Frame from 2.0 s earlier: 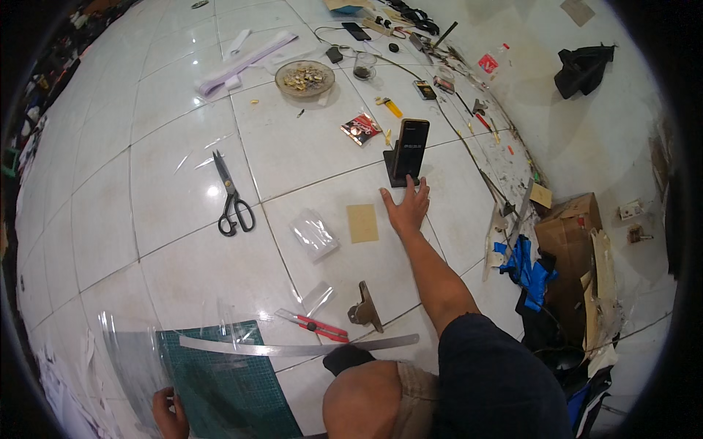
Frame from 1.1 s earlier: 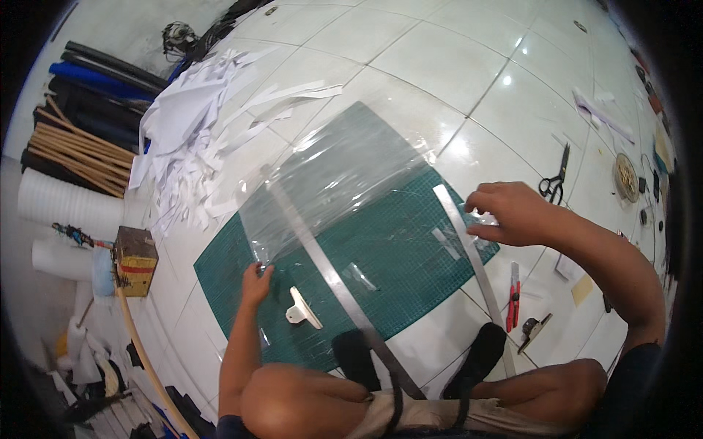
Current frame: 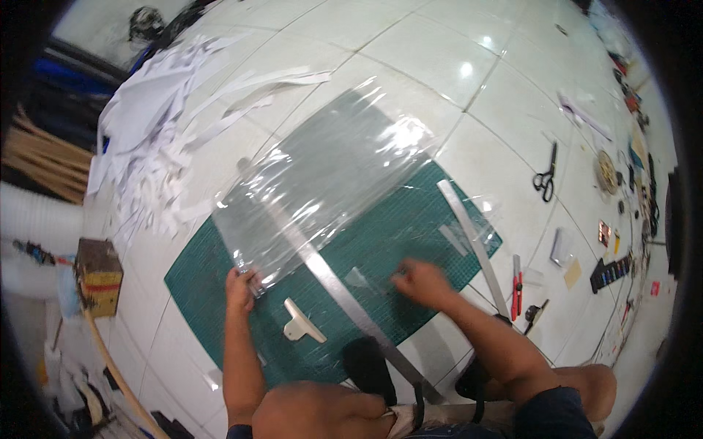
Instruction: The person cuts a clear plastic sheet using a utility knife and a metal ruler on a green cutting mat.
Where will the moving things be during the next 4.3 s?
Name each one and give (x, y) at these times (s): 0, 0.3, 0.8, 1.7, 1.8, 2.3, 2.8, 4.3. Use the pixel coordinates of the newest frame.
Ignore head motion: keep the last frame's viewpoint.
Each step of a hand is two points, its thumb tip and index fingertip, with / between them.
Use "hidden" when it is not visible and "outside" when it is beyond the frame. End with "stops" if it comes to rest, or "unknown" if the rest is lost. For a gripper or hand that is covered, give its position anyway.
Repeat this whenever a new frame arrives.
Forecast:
clear plastic sheet: (321, 181) (319, 196) (320, 196) (320, 196) (320, 196) (320, 196) (320, 196) (294, 254)
long metal ruler: (330, 280) (330, 280) (330, 280) (330, 280) (330, 280) (326, 277) (335, 288) (467, 173)
cream metal bulldog clip: (301, 324) (301, 324) (327, 332) (448, 246) stops
left hand: (249, 272)/(246, 267) (273, 294)/(259, 291) (322, 340)/(319, 342) (362, 322)/(345, 305) (361, 322)/(345, 304) (355, 309)/(332, 302) (346, 308)/(332, 300) (226, 352)/(227, 352)
right hand: (394, 282)/(401, 276) (365, 303)/(370, 291) (337, 323)/(341, 303) (369, 271)/(368, 255) (360, 288)/(361, 274) (363, 331)/(368, 309) (360, 320)/(365, 313) (456, 154)/(459, 152)

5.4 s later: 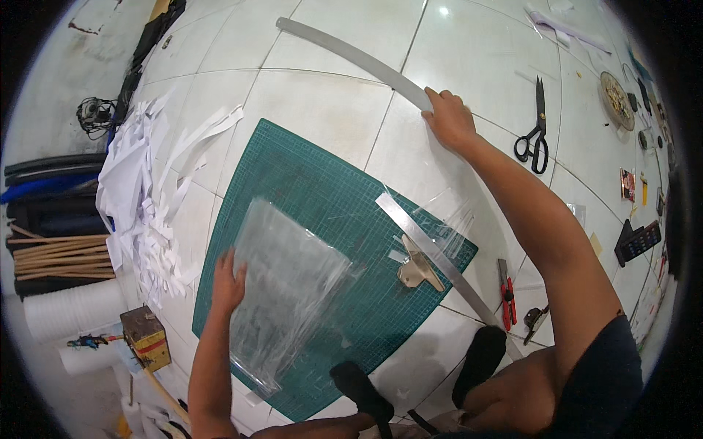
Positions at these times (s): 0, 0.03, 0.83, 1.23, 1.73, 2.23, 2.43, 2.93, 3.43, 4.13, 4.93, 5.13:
clear plastic sheet: (283, 294) (283, 293) (280, 289) (278, 287) (283, 285) (278, 282) (277, 281) (279, 283) (294, 287) (316, 251) (305, 250) (301, 258)
long metal ruler: (439, 112) (442, 113) (404, 101) stops
left hand: (243, 269)/(231, 253) (243, 259)/(231, 244) (254, 234)/(245, 220) (255, 234)/(244, 220) (255, 234)/(245, 219) (257, 233)/(247, 220) (258, 231)/(249, 219) (262, 225)/(256, 222) (278, 221)/(275, 218) (287, 179)/(287, 176) (279, 200)/(259, 183) (270, 284)/(250, 269)
right hand: (426, 112)/(427, 88) (429, 112)/(429, 88) (350, 279)/(355, 263) (340, 280)/(349, 265) (371, 278)/(368, 271) (354, 280)/(368, 268) (362, 279)/(373, 266) (372, 270)/(375, 253) (390, 273)/(376, 255) (416, 240)/(401, 217) (412, 244)/(398, 216) (416, 238)/(401, 211)

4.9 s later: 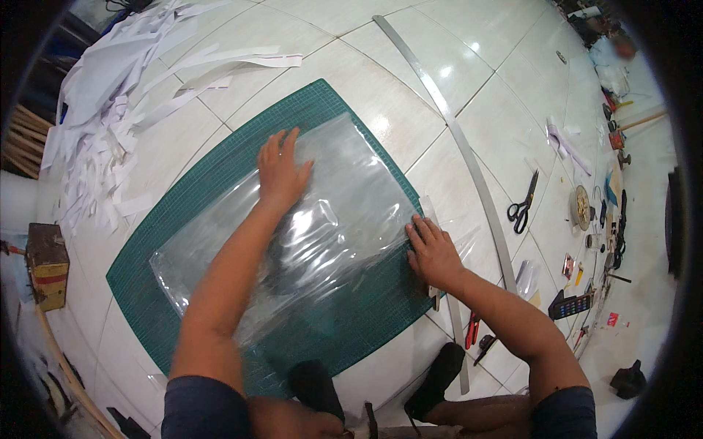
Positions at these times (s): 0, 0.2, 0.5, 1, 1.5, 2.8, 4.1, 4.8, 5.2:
clear plastic sheet: (291, 227) (296, 232) (281, 229) (276, 240) (261, 253) (236, 268) (250, 257) (280, 242) (263, 253)
cream metal bulldog clip: (433, 292) (433, 292) (433, 292) (433, 287) (210, 268) (181, 320) (181, 320) (196, 326) (200, 352)
left hand: (303, 162)/(292, 135) (248, 250)/(232, 223) (242, 317)/(221, 301) (210, 325)/(194, 322) (222, 336)/(212, 333) (235, 338)/(225, 339) (225, 342)/(221, 344) (206, 316)/(199, 316) (192, 350)/(197, 348)
right hand: (413, 254)/(411, 226) (418, 250)/(416, 222) (414, 248)/(411, 221) (450, 285)/(441, 278) (223, 241)/(225, 233) (156, 299)/(161, 277) (172, 278)/(161, 264) (275, 310)/(269, 290) (292, 289)/(286, 265)

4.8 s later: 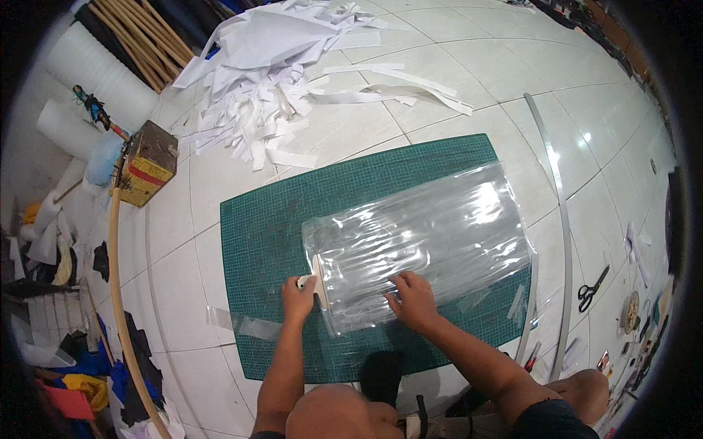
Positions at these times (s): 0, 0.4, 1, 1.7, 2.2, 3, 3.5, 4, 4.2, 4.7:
clear plastic sheet: (420, 247) (401, 250) (413, 204) (414, 207) (420, 207) (426, 211) (432, 219) (435, 218) (438, 217) (450, 224)
cream metal bulldog clip: (313, 282) (294, 307) (393, 292) (349, 332) stops
left hand: (319, 280)/(307, 279) (282, 303)/(283, 304) (387, 303)/(381, 301) (330, 284)/(316, 261) (361, 279)/(357, 278) (356, 281)/(363, 277) (369, 300)/(373, 294) (363, 289)/(367, 285) (366, 290)/(365, 287) (376, 283)/(357, 287)
right hand: (394, 297)/(397, 280) (419, 286)/(425, 264) (433, 273)/(438, 260) (463, 331)/(464, 308) (462, 268)/(474, 271) (510, 241)/(509, 252) (506, 245)/(492, 255) (496, 264)/(490, 279) (480, 284)/(478, 291) (469, 293)/(468, 300)

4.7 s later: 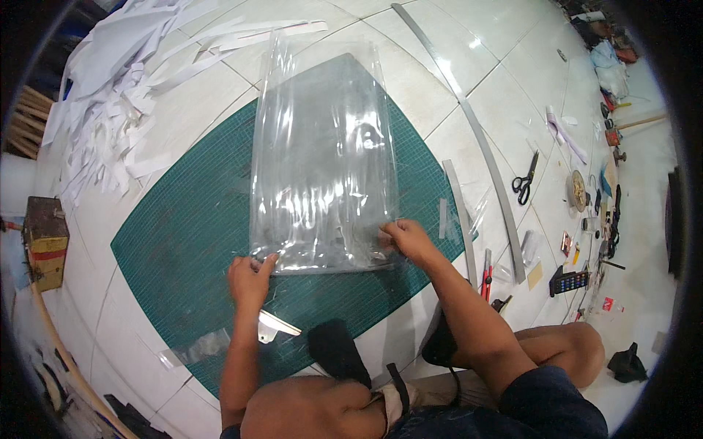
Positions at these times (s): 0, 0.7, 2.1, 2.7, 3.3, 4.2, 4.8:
clear plastic sheet: (324, 165) (314, 167) (255, 213) (264, 206) (274, 200) (266, 201) (276, 219)
left hand: (272, 261)/(256, 273) (280, 271)/(265, 270) (156, 281)/(146, 287) (275, 146)/(267, 130) (263, 128)/(255, 134) (267, 127)/(257, 132) (318, 130)/(311, 131)
right hand: (377, 230)/(380, 236) (361, 247)/(366, 236) (360, 196)/(377, 189) (357, 214)/(376, 194) (360, 218)/(381, 196) (370, 208)/(384, 192) (367, 154)/(386, 149)

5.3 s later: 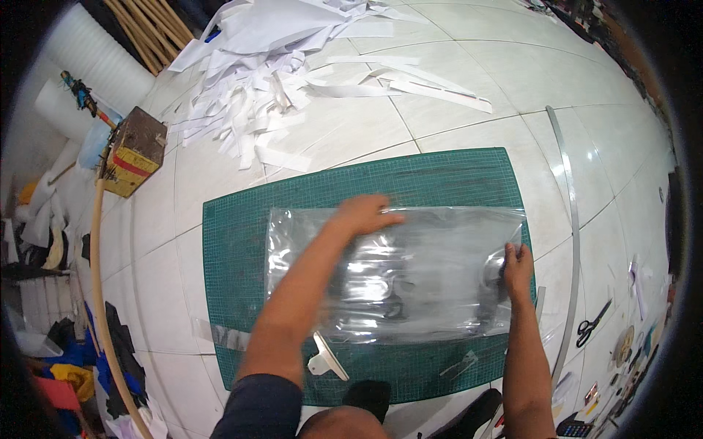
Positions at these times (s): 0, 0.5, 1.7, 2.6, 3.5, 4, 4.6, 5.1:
clear plastic sheet: (395, 274) (413, 286) (414, 289) (416, 283) stops
short metal ruler: (539, 307) (539, 307) (539, 307) (539, 307) (539, 307) (539, 307) (539, 307) (525, 363)
cream metal bulldog clip: (325, 359) (325, 359) (325, 359) (320, 391) (289, 299) (286, 292) (292, 299) hidden
left hand: (407, 221)/(386, 212) (309, 232)/(304, 227) (302, 291)/(307, 295) (305, 402)/(306, 403) (275, 298)/(277, 294) (270, 291)/(274, 288) (360, 247)/(362, 218) (450, 218)/(447, 200)
right hand: (513, 244)/(515, 251) (535, 243)/(534, 253) (424, 248)/(438, 209) unknown

